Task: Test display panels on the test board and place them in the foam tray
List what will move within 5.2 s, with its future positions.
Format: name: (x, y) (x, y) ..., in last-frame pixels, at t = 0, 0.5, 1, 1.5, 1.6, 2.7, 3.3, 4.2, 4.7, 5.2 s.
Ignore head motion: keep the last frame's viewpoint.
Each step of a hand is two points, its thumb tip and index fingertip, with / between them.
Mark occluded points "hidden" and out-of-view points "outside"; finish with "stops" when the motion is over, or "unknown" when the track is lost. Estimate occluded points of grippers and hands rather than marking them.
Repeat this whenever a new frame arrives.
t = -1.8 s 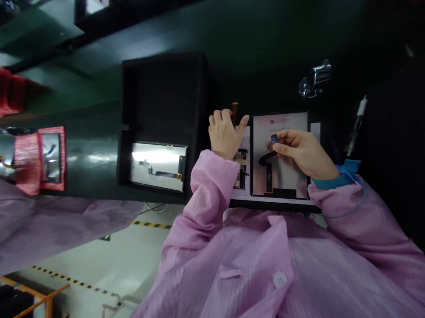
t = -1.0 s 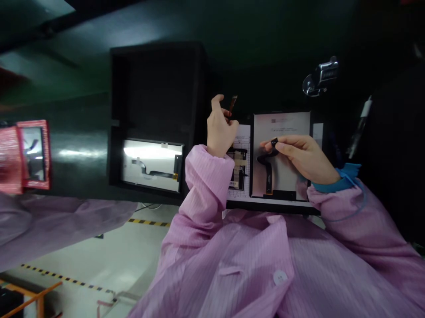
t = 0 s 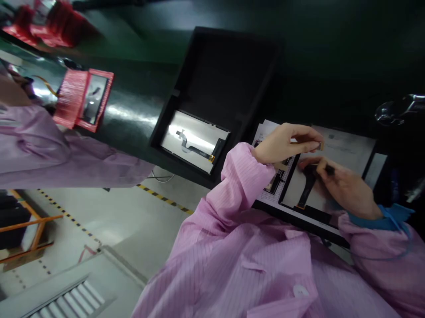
silver-backed display panel with black flex cable: (335, 174) (333, 173) (333, 170) (333, 169) (333, 170) (335, 169) (336, 170) (327, 174) (329, 178) (340, 181)
orange test flex cable: (300, 141) (293, 152) (292, 156) hidden hidden hidden (293, 156) (286, 142) stops
left hand: (319, 145)/(325, 144) (308, 157)/(308, 161) (309, 163)/(303, 169) (314, 164)/(307, 170) (314, 165)/(307, 170) (311, 171)/(304, 170) (312, 163)/(307, 161) (278, 194)/(280, 181) (294, 208)/(311, 194) (295, 209)/(304, 195)

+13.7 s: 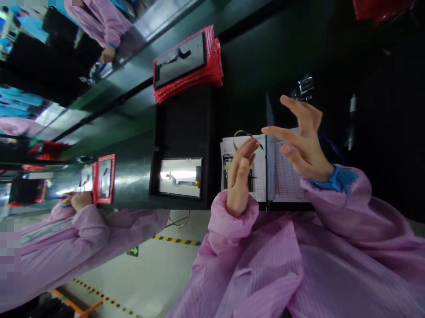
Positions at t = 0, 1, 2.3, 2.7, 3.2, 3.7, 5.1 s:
silver-backed display panel with black flex cable: (270, 150) (270, 153) (284, 156) (287, 156) (286, 155) (286, 154) (293, 157)
orange test flex cable: (236, 135) (236, 135) (247, 142) (249, 151) hidden hidden (239, 135)
left hand: (242, 160)/(253, 141) (251, 188)/(253, 178) (255, 137)/(256, 138) (255, 150)/(255, 155) (257, 154)/(256, 158) (256, 151)/(254, 157) (287, 196)/(276, 172)
right hand: (274, 143)/(259, 130) (283, 149)/(264, 129) (304, 155)/(311, 150) (264, 153)/(261, 155) (262, 156)/(262, 158) (261, 155)/(263, 158) (308, 108)/(321, 108)

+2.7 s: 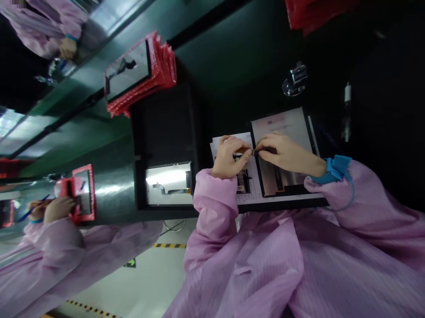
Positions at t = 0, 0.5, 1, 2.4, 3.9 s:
silver-backed display panel with black flex cable: (284, 153) (283, 152) (283, 151) (290, 153) (272, 138)
orange test flex cable: (242, 151) hidden hidden (230, 134) hidden
left hand: (249, 149)/(249, 154) (251, 153)/(250, 158) (250, 151)/(248, 156) (286, 195)/(273, 171) (252, 176)/(246, 165)
right hand: (259, 151)/(256, 154) (257, 155)/(257, 158) (256, 154)/(258, 157) (303, 99)/(317, 98) (295, 135)/(279, 118)

